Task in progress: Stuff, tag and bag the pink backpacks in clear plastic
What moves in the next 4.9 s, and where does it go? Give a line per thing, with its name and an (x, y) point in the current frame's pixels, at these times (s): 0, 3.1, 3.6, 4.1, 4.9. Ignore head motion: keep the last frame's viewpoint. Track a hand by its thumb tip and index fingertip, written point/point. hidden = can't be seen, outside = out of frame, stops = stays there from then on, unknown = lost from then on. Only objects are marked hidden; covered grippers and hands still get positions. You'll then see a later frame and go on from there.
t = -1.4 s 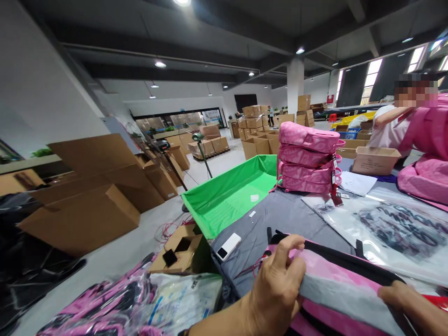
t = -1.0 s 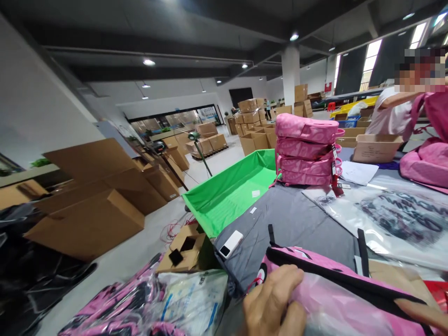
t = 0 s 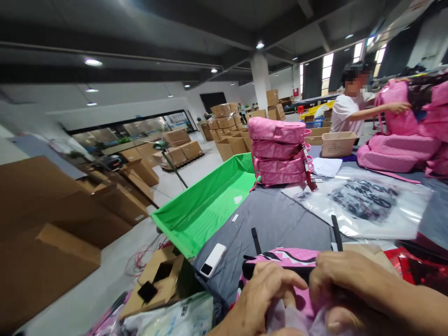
pink backpack with black trim: (298, 285) (320, 288) (323, 293) (319, 288) (312, 289)
white tissue handle wrap: (308, 322) (322, 317) (365, 288) (349, 264) (338, 238)
left hand: outside/(300, 291) outside/(244, 335) (368, 311)/(340, 290) (331, 265)/(337, 238) (323, 237)/(325, 218)

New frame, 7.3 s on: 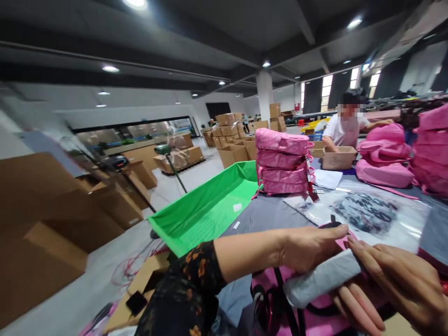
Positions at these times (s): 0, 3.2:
pink backpack with black trim: (315, 294) (318, 269)
white tissue handle wrap: (323, 278) (309, 232)
left hand: (345, 227)/(356, 273) (314, 206)/(324, 210)
right hand: (364, 270)/(354, 246) (441, 307)/(427, 320)

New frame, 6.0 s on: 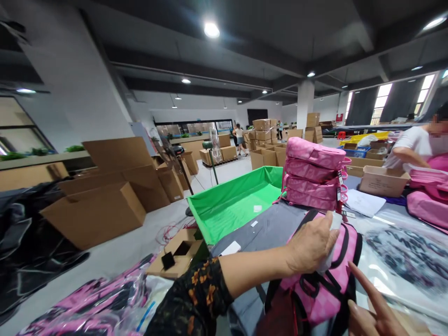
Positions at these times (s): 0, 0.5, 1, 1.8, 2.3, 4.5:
pink backpack with black trim: (322, 275) (317, 265) (314, 251) (310, 240) stops
white tissue handle wrap: (330, 238) (309, 207) stops
translucent white tissue sheet: hidden hidden hidden outside outside (314, 311)
black and red hang tags: (283, 313) (283, 313) (283, 313) (283, 313) (283, 313) (340, 291)
left hand: (341, 233)/(338, 221) (306, 229)/(311, 213) (307, 235)/(295, 215) (297, 283)/(287, 268) outside/(341, 335) (328, 262)/(320, 252)

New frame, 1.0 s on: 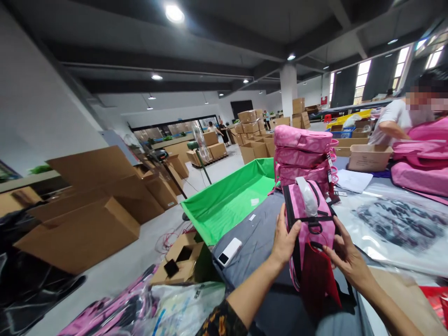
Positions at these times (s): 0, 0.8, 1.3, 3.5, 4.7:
pink backpack with black trim: (309, 233) (304, 224) stops
translucent white tissue sheet: hidden outside outside (313, 291) (330, 267)
black and red hang tags: (318, 275) (318, 275) (318, 275) (335, 267) (307, 264)
left hand: (300, 220)/(287, 202) (295, 267)/(285, 254) (325, 312)/(339, 308) (320, 245)/(313, 235) (296, 222)/(296, 224)
right hand: (325, 240)/(333, 214) outside outside (317, 233)/(317, 232) (314, 218)/(322, 220)

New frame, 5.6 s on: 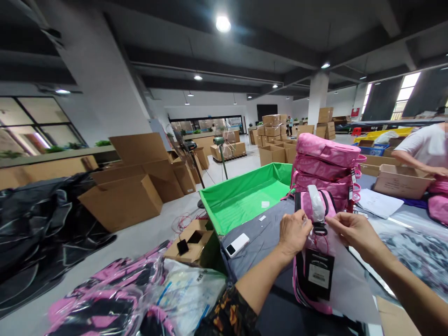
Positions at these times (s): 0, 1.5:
left hand: (308, 220)/(310, 223) (307, 231)/(310, 235)
right hand: (320, 217)/(337, 231) (325, 226)/(315, 221)

